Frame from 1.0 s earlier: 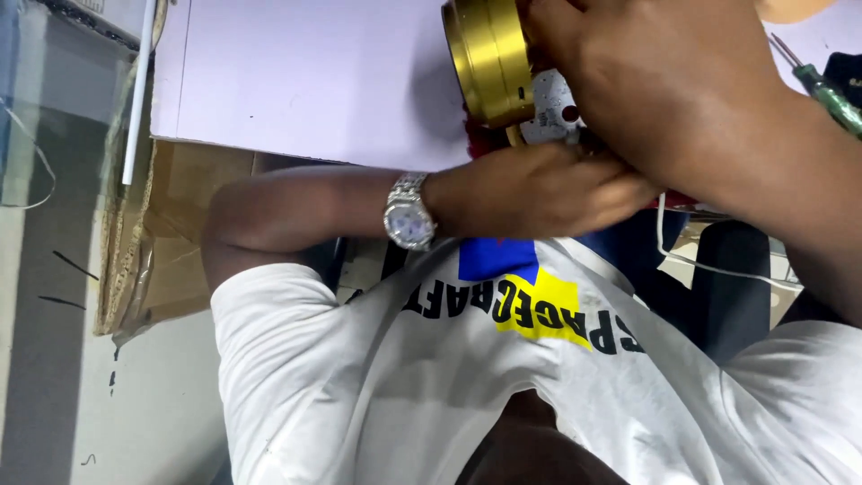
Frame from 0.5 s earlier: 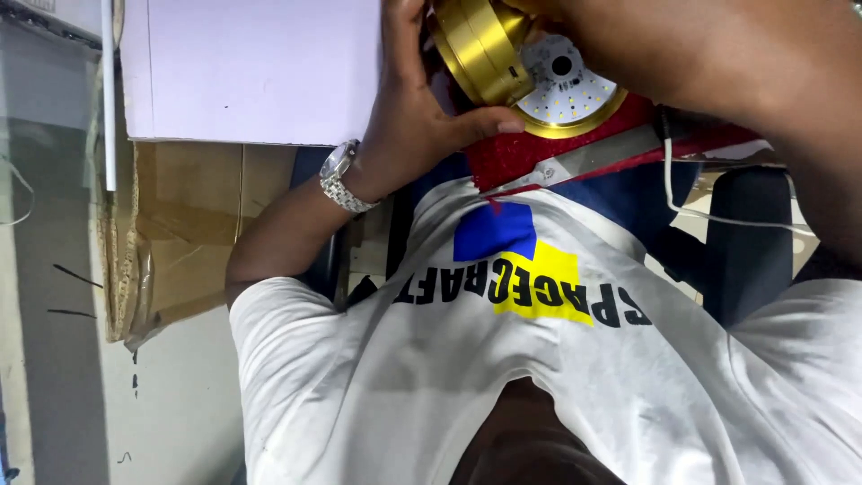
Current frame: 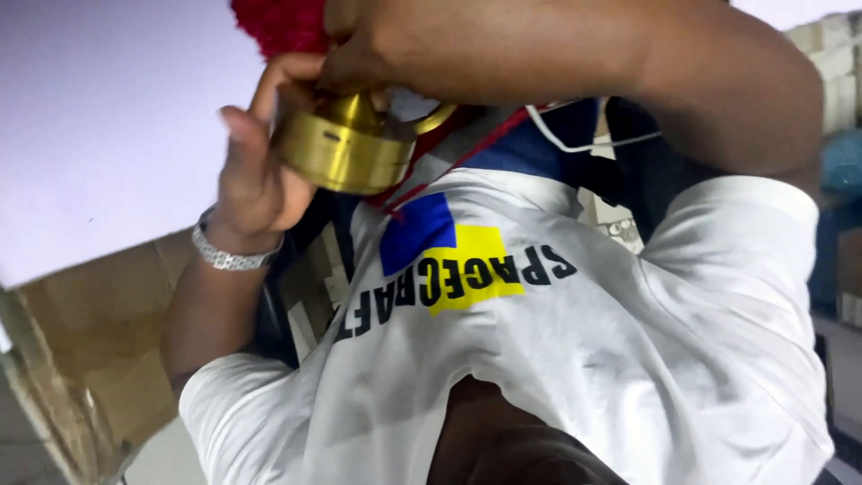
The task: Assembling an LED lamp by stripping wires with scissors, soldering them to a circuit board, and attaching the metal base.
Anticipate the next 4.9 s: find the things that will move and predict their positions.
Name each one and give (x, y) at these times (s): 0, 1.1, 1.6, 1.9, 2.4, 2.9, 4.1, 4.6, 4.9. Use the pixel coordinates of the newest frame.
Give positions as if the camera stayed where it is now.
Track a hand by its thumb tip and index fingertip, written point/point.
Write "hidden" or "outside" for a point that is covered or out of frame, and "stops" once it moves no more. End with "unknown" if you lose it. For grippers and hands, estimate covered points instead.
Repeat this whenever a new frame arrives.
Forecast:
gold lamp body with stem and white diffuser: (345, 135) (365, 151) (365, 147) (407, 119) (342, 111) (340, 122) outside outside outside
left hand: (229, 122)/(335, 79) (309, 219)/(388, 121) (318, 218)/(388, 118) (378, 170)/(428, 77) (317, 162)/(349, 54) (317, 176)/(335, 71) unknown

